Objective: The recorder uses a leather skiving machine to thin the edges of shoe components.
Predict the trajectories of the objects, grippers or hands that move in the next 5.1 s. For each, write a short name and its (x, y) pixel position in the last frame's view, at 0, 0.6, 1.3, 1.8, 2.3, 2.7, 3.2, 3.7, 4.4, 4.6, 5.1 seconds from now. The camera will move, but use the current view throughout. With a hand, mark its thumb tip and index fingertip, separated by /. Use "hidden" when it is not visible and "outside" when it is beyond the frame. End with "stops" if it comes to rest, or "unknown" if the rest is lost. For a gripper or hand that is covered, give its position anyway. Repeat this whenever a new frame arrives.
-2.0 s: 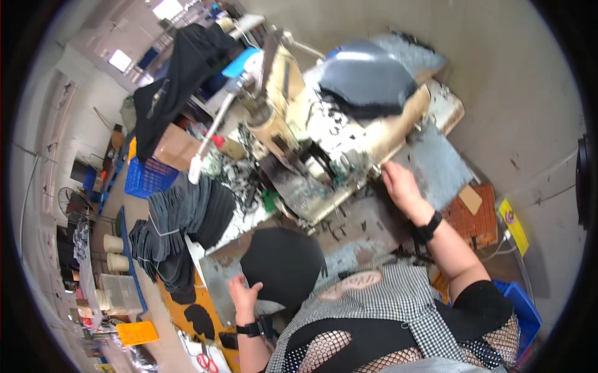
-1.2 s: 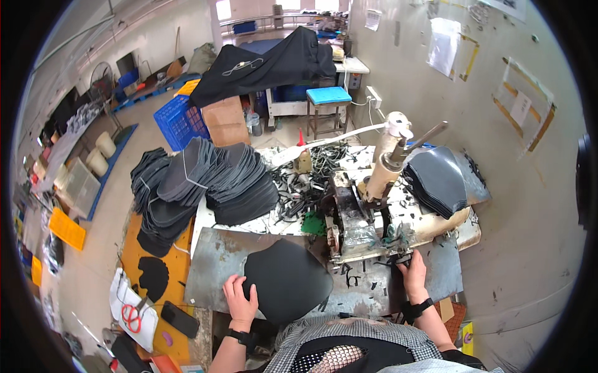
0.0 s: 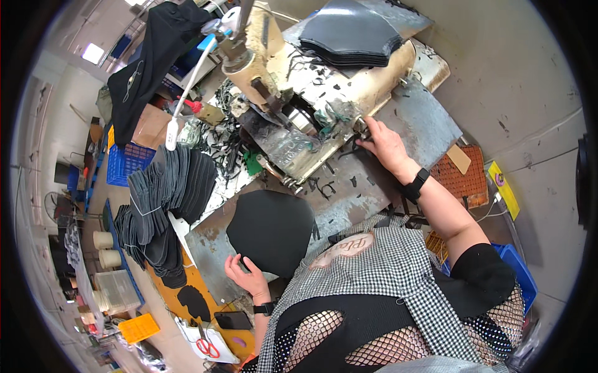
red-handled scissors: (206, 343) (206, 343) (206, 343) (206, 343) (206, 343) (206, 343) (206, 343) (206, 343) (207, 335) (206, 334) (175, 335)
right hand: (367, 133)/(373, 126) (367, 135)/(374, 127) (362, 125)/(363, 137) (375, 117)/(371, 124) (337, 141)/(343, 144) (338, 143)/(348, 140) (341, 143)/(350, 135) (346, 135)/(357, 133) (355, 124)/(358, 112) (355, 123)/(358, 109) (355, 124)/(363, 117)

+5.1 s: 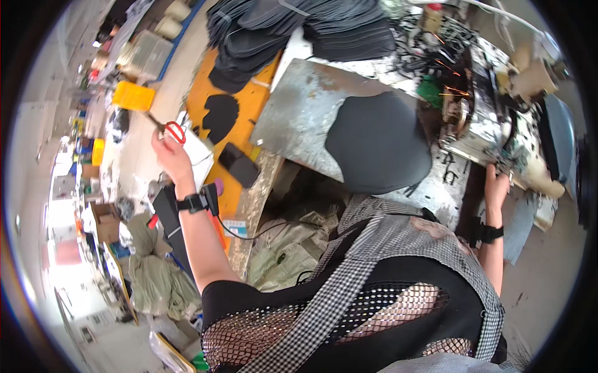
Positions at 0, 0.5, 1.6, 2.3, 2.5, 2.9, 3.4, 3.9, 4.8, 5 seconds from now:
red-handled scissors: (166, 130) (420, 94) (497, 132) (506, 133) (508, 132) (508, 132) (508, 132) (505, 145) (518, 158) (509, 150)
left hand: (167, 134)/(164, 134) (385, 85)/(394, 81) (475, 129)/(465, 121) (481, 132)/(471, 125) (483, 134)/(472, 126) (483, 134)/(474, 126) (483, 134)/(474, 126) (477, 127)/(467, 119) stops
right hand: (490, 165)/(495, 168) (483, 161)/(487, 168) stops

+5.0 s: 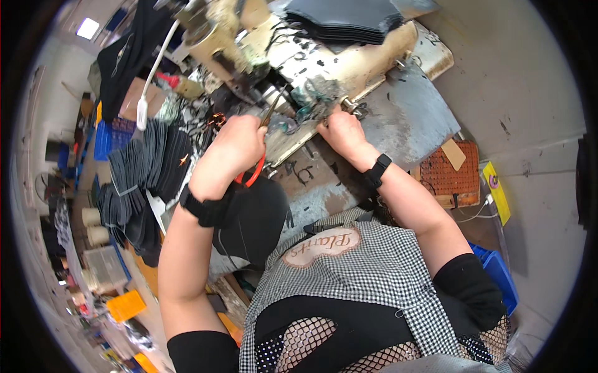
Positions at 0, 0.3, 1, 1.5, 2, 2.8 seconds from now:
red-handled scissors: (260, 142) (256, 128) (198, 239) (185, 362) (189, 330) (191, 330)
left hand: (264, 129)/(254, 136) (272, 128)/(261, 132) (216, 239)/(215, 243) (186, 356)/(189, 358) (187, 335)/(190, 335) (231, 229)/(207, 226)
right hand: (323, 124)/(334, 116) (324, 122)/(336, 117) (328, 119)/(343, 119) (337, 102)/(341, 92) (333, 106)/(349, 105) (331, 110)/(341, 112)

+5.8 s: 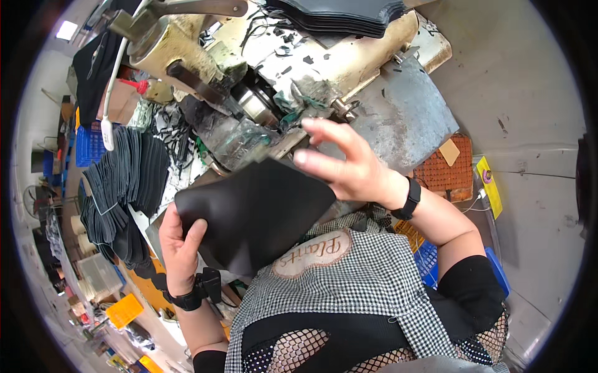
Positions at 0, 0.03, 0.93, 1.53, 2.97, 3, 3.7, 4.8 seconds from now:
black leather shoe piece: (252, 214) (254, 207) (258, 184) (265, 175) (314, 192) (310, 194) (346, 121) (347, 64)
left hand: (203, 222)/(197, 202) (203, 216)/(198, 197) (193, 169)/(197, 177) (196, 159)/(197, 172) (222, 169)/(224, 176) (219, 168)/(221, 176) (235, 131)/(237, 144) (288, 142)/(288, 115)
right hand: (313, 177)/(296, 157) (317, 180)/(296, 176) (290, 170)/(268, 155) (287, 143)/(271, 125) (382, 163)/(369, 144) (379, 170)/(366, 152) (428, 86)/(401, 59) (439, 69)/(429, 59)

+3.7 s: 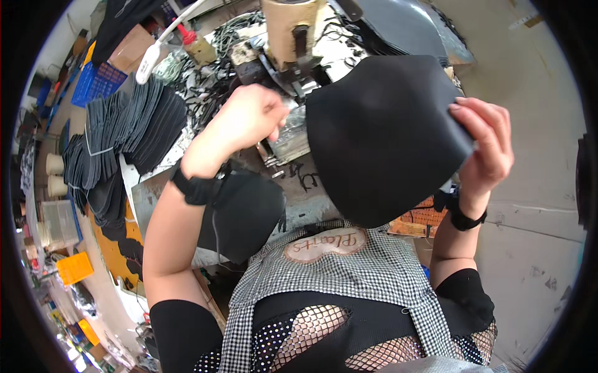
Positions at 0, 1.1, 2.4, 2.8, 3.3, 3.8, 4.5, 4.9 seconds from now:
black leather shoe piece: (385, 138) (393, 92) (419, 35) (409, 31) (395, 24) (394, 29) (411, 43) (411, 43)
left hand: (286, 113)/(280, 126) (345, 138)/(346, 116) (195, 208)/(183, 194) (197, 208)/(184, 194) (222, 111)/(223, 113) (224, 96)/(232, 107) stops
right hand: (465, 131)/(460, 108) (469, 121)/(462, 112) outside outside outside outside (396, 18)/(388, 22) (398, 76)/(395, 73)

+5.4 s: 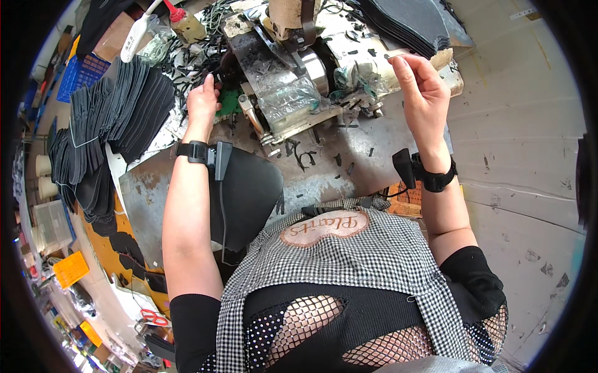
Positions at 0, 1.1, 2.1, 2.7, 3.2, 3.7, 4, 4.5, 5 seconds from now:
black leather shoe piece: (244, 196) (244, 196) (244, 196) (244, 196) (234, 199) (255, 168) (287, 191) (289, 155) (322, 143)
left hand: (211, 75)/(220, 89) (216, 73)/(215, 78) (210, 73)/(210, 76) (193, 176)/(169, 153) (189, 202)/(183, 189) (228, 149)/(228, 133) (262, 171)/(272, 156) (244, 97)/(239, 100) (265, 74)/(258, 79)
right hand: (394, 62)/(393, 61) (370, 89)/(371, 87) (361, 109)/(363, 110) (352, 121)/(356, 120) (340, 136)/(344, 132) (344, 154)/(333, 150) (350, 128)/(375, 84) (352, 154)/(341, 138) (372, 103)/(367, 79)

